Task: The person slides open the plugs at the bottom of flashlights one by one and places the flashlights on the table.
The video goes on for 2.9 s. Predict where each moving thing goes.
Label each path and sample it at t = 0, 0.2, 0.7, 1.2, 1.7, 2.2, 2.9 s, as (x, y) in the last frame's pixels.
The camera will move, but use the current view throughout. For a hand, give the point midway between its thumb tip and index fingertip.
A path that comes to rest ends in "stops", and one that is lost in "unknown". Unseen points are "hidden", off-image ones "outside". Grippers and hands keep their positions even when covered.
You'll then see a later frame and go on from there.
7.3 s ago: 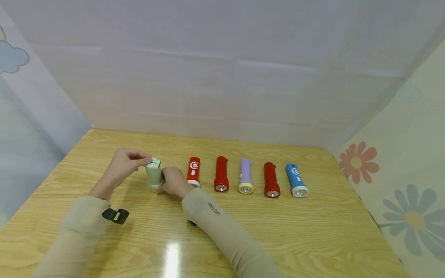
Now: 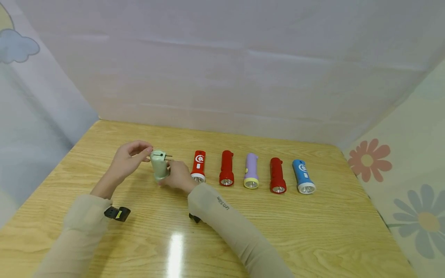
left hand: (156, 148) (156, 152) (159, 157) (161, 153) (161, 148) (162, 146) (164, 143)

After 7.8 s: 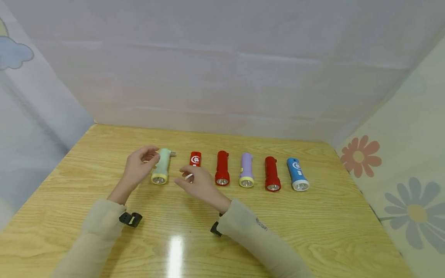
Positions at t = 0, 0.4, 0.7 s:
left hand: (163, 153) (168, 156) (171, 158)
right hand: (180, 177) (192, 180) (202, 179)

